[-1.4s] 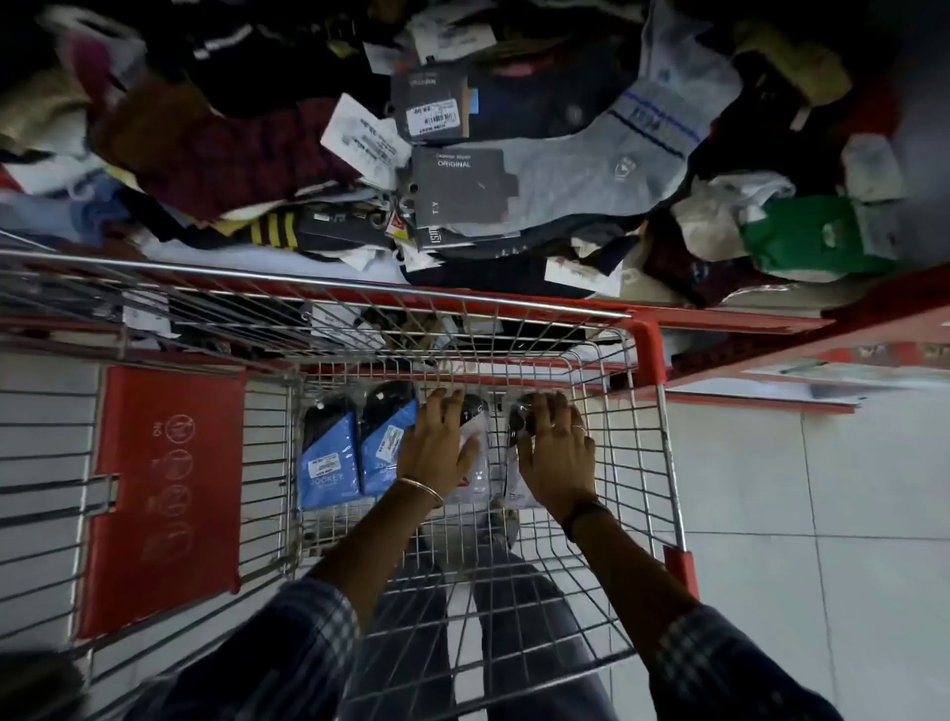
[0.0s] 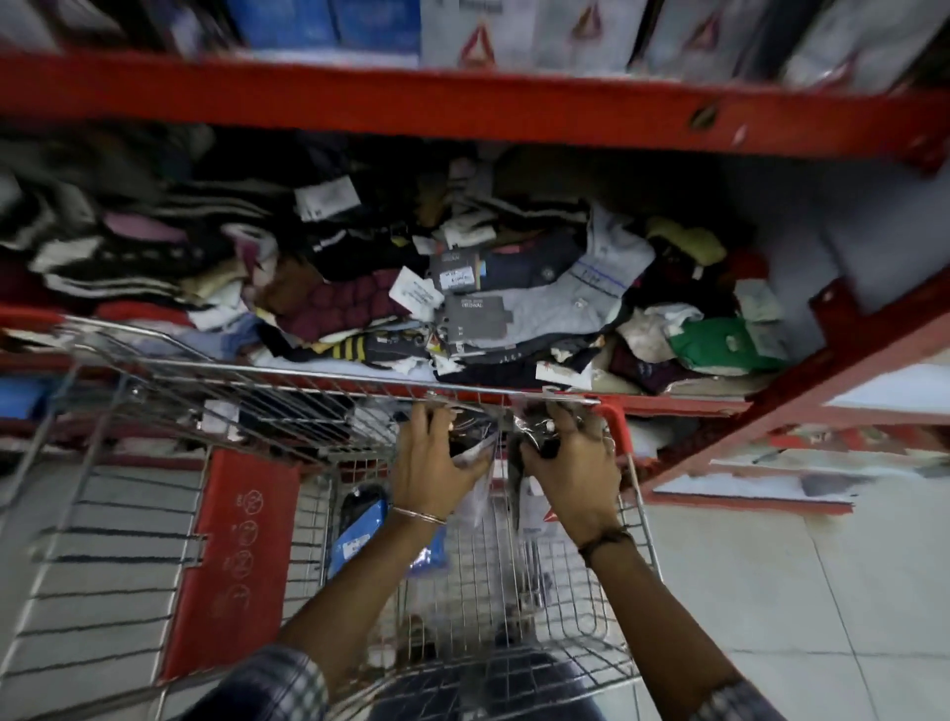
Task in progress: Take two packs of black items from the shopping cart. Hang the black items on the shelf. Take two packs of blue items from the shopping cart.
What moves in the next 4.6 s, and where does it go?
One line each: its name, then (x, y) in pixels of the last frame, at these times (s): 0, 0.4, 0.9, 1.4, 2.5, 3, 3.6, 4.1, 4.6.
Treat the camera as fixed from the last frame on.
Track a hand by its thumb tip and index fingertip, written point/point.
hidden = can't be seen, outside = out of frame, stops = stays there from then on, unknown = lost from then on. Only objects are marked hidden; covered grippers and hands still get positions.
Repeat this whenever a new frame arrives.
black and grey Reebok sock pack: (460, 464) (486, 350) outside outside outside outside outside stops
black and grey Reebok sock pack: (549, 468) (608, 352) outside outside outside outside outside stops
left hand: (486, 462)/(452, 423) (520, 344)/(468, 296) outside outside (650, 32)/outside (632, 72)/outside (420, 362)/(417, 348) (350, 520)/(347, 499) (372, 516)/(359, 491)
right hand: (522, 443)/(549, 401) (577, 330)/(628, 260) outside outside (699, 18)/outside (665, 69)/outside (476, 380)/(494, 345) (404, 515)/(424, 485) (385, 529)/(411, 481)

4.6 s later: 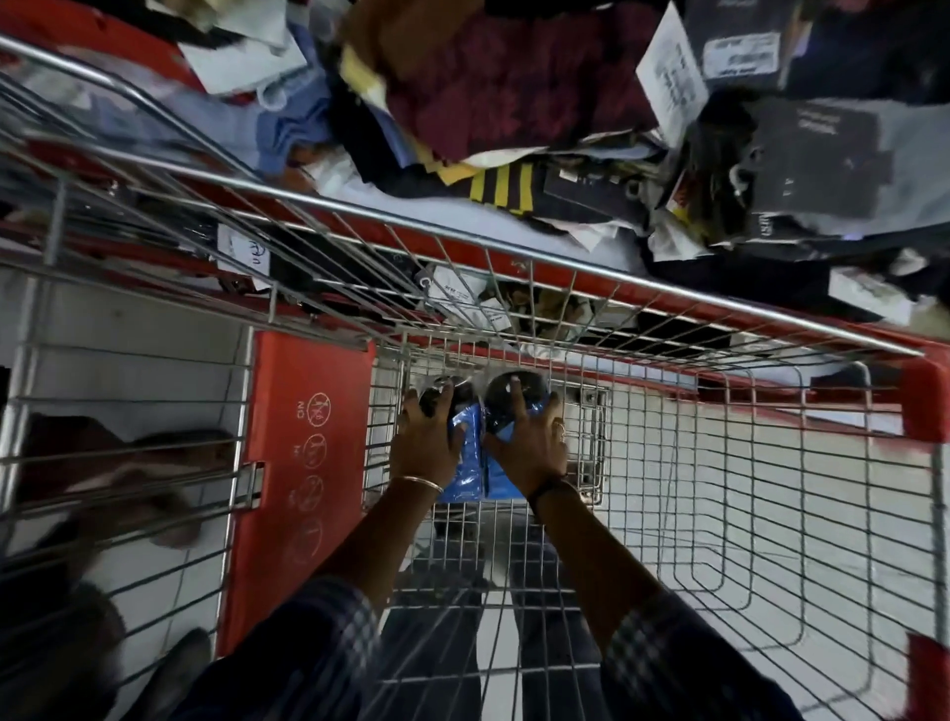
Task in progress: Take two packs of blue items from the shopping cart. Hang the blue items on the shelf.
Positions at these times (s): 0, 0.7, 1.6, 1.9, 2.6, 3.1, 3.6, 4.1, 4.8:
blue Jockey sock pack: (453, 442) (455, 443) (708, 378) hidden hidden hidden hidden hidden hidden
blue Jockey sock pack: (515, 437) (561, 456) outside hidden hidden hidden hidden hidden hidden
left hand: (463, 419)/(444, 382) (487, 435)/(456, 379) (787, 373)/(622, 218) unknown
right hand: (479, 437)/(515, 379) (518, 449)/(548, 391) outside unknown

